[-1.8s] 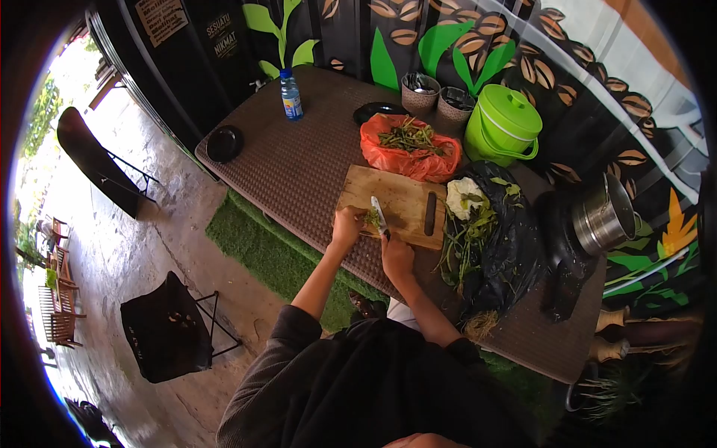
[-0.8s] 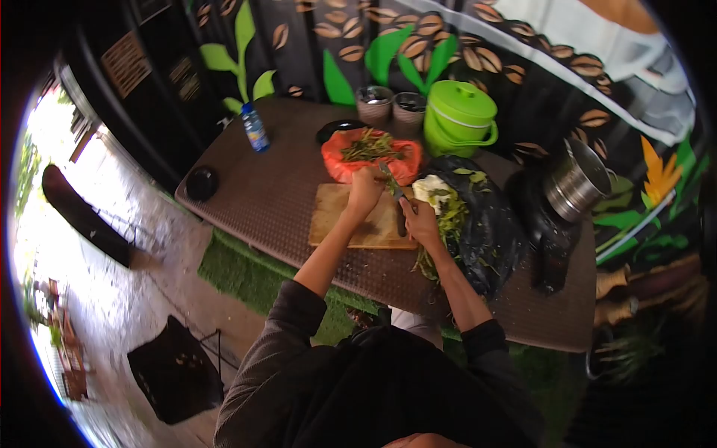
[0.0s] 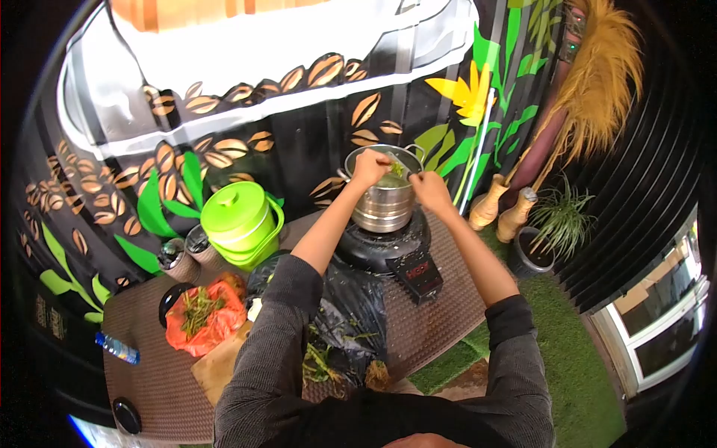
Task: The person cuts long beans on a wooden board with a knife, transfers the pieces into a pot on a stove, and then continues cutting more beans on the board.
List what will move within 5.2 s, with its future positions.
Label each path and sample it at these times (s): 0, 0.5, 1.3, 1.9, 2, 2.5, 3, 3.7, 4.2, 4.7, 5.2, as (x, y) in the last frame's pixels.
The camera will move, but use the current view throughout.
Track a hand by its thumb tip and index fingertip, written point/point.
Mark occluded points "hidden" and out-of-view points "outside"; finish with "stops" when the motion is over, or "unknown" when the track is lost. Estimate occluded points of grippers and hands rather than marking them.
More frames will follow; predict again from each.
kitchen knife with black handle: (406, 176) (408, 198) (405, 195) (408, 195) (404, 193) (297, 300) (249, 369) (230, 382) (238, 392) (246, 395) (246, 392)
left hand: (390, 167)/(391, 157) (376, 170)/(384, 166) (378, 178)/(382, 167) (381, 173)/(390, 163) (376, 176)/(382, 165) (254, 278)/(254, 271) (210, 391)/(208, 387) (220, 400)/(214, 395) (220, 408)/(216, 406) (235, 403)/(232, 403) (222, 399)/(218, 396)
right hand: (412, 172)/(418, 185) (424, 213)/(426, 207) (416, 199)/(423, 211) (414, 201)/(421, 207) (413, 203)/(420, 207) (323, 302)/(326, 299) (264, 366)/(262, 361) (242, 374)/(237, 368) (245, 379)/(241, 378) (254, 385)/(249, 382) (255, 382)/(253, 378)

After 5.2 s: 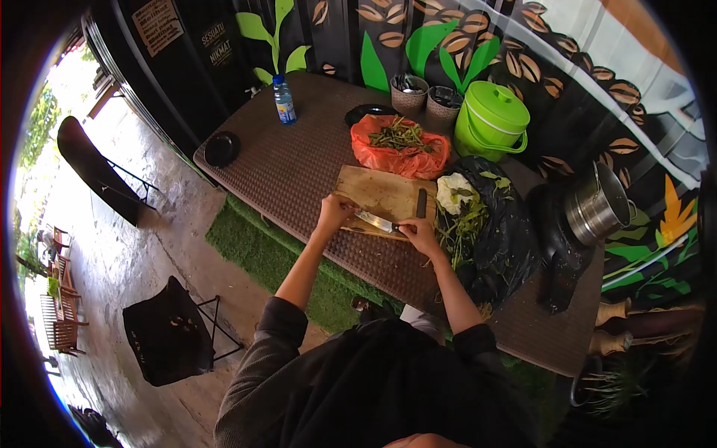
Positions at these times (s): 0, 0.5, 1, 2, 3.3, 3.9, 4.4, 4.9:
kitchen knife with black handle: (380, 223) (418, 218) (538, 219) (628, 240) (567, 244) (464, 235) (469, 241) (514, 250)
left hand: (356, 206)/(354, 202) (391, 199)/(396, 195) (503, 197)/(506, 193) (522, 219)/(524, 219) (455, 215)/(457, 206) (424, 234)/(423, 230) (425, 234)/(422, 230) (438, 231)/(437, 228)
right hand: (399, 223)/(398, 219) (438, 222)/(436, 220) (551, 241)/(548, 237) (625, 265)/(631, 250) (561, 256)/(564, 258) (457, 254)/(466, 262) (467, 260)/(474, 268) (501, 245)/(499, 248)

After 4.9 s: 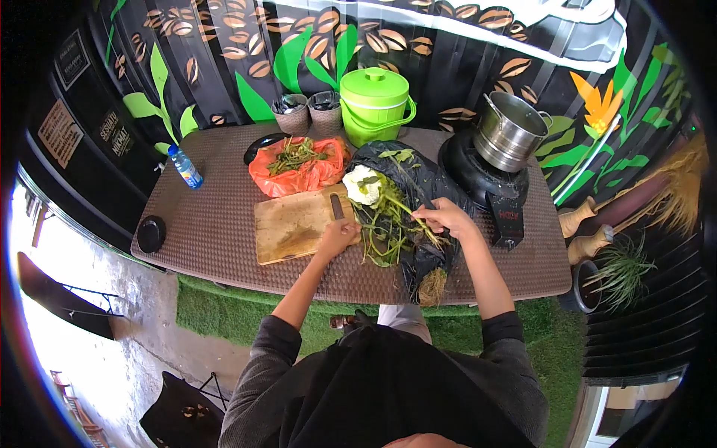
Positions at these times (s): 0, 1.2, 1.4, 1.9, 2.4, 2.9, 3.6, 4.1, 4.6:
kitchen knife with black handle: (431, 211) (343, 204) (344, 211) (329, 234) (320, 229) (349, 218) (352, 223) (336, 235) (340, 230)
long green bean stalk: (412, 216) (329, 221) (304, 226) (294, 234) (291, 237) (288, 239) (285, 242) (287, 250) (288, 228)
left hand: (357, 226)/(356, 224) (328, 208)/(327, 211) (302, 230)/(298, 228) (290, 239)/(287, 234) (290, 241)/(288, 236) (308, 214)/(305, 210) (276, 154)/(279, 149) (290, 228)/(288, 229) (279, 216)/(282, 216)
right hand: (416, 211)/(417, 216) (346, 223)/(354, 229) (351, 225)/(354, 228) (337, 245)/(342, 234) (331, 243)/(333, 230) (357, 232)/(364, 227) (360, 238)/(371, 226) (344, 249)/(350, 241) (349, 243)/(351, 244)

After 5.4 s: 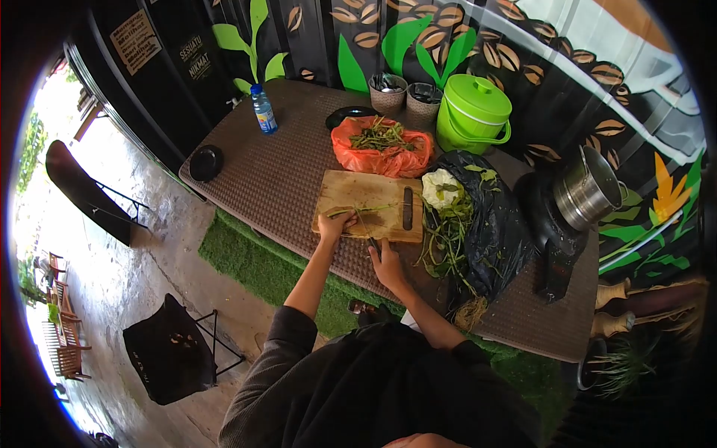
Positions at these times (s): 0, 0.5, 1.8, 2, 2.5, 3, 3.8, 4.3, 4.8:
kitchen knife with black handle: (369, 233) (371, 230) (383, 227) (387, 224) (382, 227) (384, 226) (387, 222) (393, 221) (395, 221)
right hand: (370, 244)/(379, 236) (375, 244)/(385, 237) (389, 244)/(397, 237) (393, 240)/(400, 236) (389, 244)/(398, 234) (390, 241)/(399, 233) (393, 238)/(403, 228) (397, 234)/(407, 229) (399, 233)/(407, 225)

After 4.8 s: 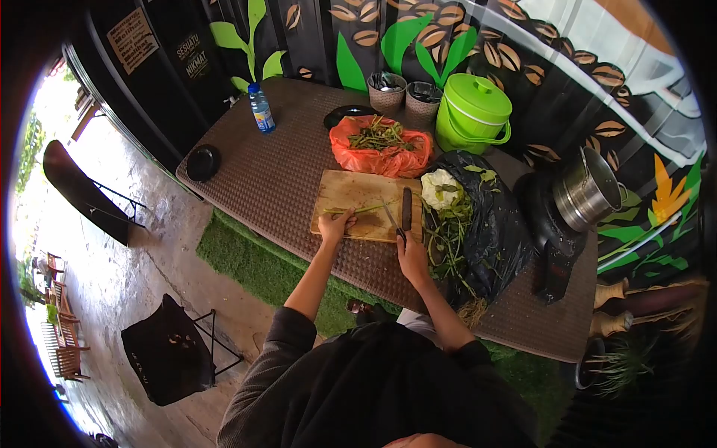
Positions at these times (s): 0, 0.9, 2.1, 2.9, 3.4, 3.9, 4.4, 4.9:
kitchen knife with black handle: (394, 222) (386, 214) (424, 188) (417, 134) (412, 134) (411, 139) (415, 153) (421, 150)
long green bean stalk: (357, 211) (341, 209) (346, 203) stops
left hand: (352, 205)/(349, 210) (336, 203)/(331, 203) (388, 184)/(390, 184) (405, 155)/(408, 159) (407, 158)/(410, 161) (408, 160)/(411, 162) (402, 153)/(402, 141) (398, 154)/(401, 141)
right hand: (399, 235)/(406, 226) (388, 228)/(396, 226) (431, 202)/(430, 215) (414, 154)/(426, 154) (415, 152)/(424, 153) (418, 151)/(425, 152) (429, 160)/(430, 162) (435, 156)/(434, 157)

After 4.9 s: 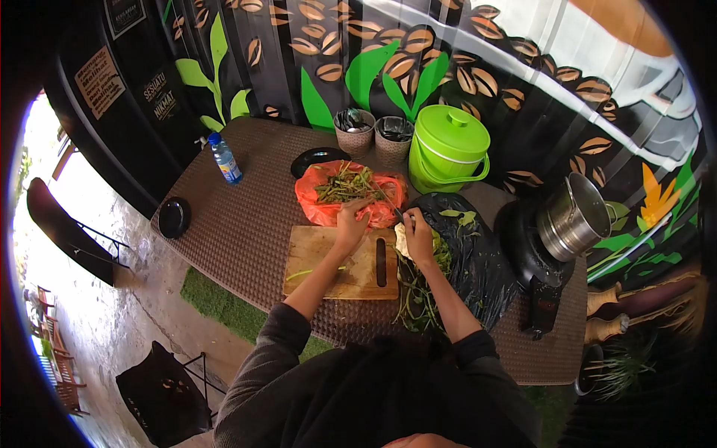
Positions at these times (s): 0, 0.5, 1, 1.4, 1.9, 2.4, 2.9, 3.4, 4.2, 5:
kitchen knife with black handle: (391, 205) (380, 198) (337, 203) (334, 206) (357, 228) (328, 248) (340, 250) (327, 278) (352, 256) (339, 214)
left hand: (367, 209)/(369, 195) (325, 213)/(320, 211) (319, 208)/(324, 210) (320, 205)/(324, 207) (300, 207)/(313, 208) (288, 232)/(312, 218) (280, 243)/(303, 224) (268, 242)/(293, 221) (285, 242)/(315, 220) (295, 200)/(301, 202)
right hand: (406, 211)/(406, 211) (389, 213)/(390, 217) (345, 215)/(340, 220) (340, 220)/(339, 219) (361, 247)/(358, 250) (340, 269)/(343, 263) (353, 272)/(353, 272) (334, 286)/(338, 279) (362, 262)/(366, 253) (343, 222)/(342, 228)

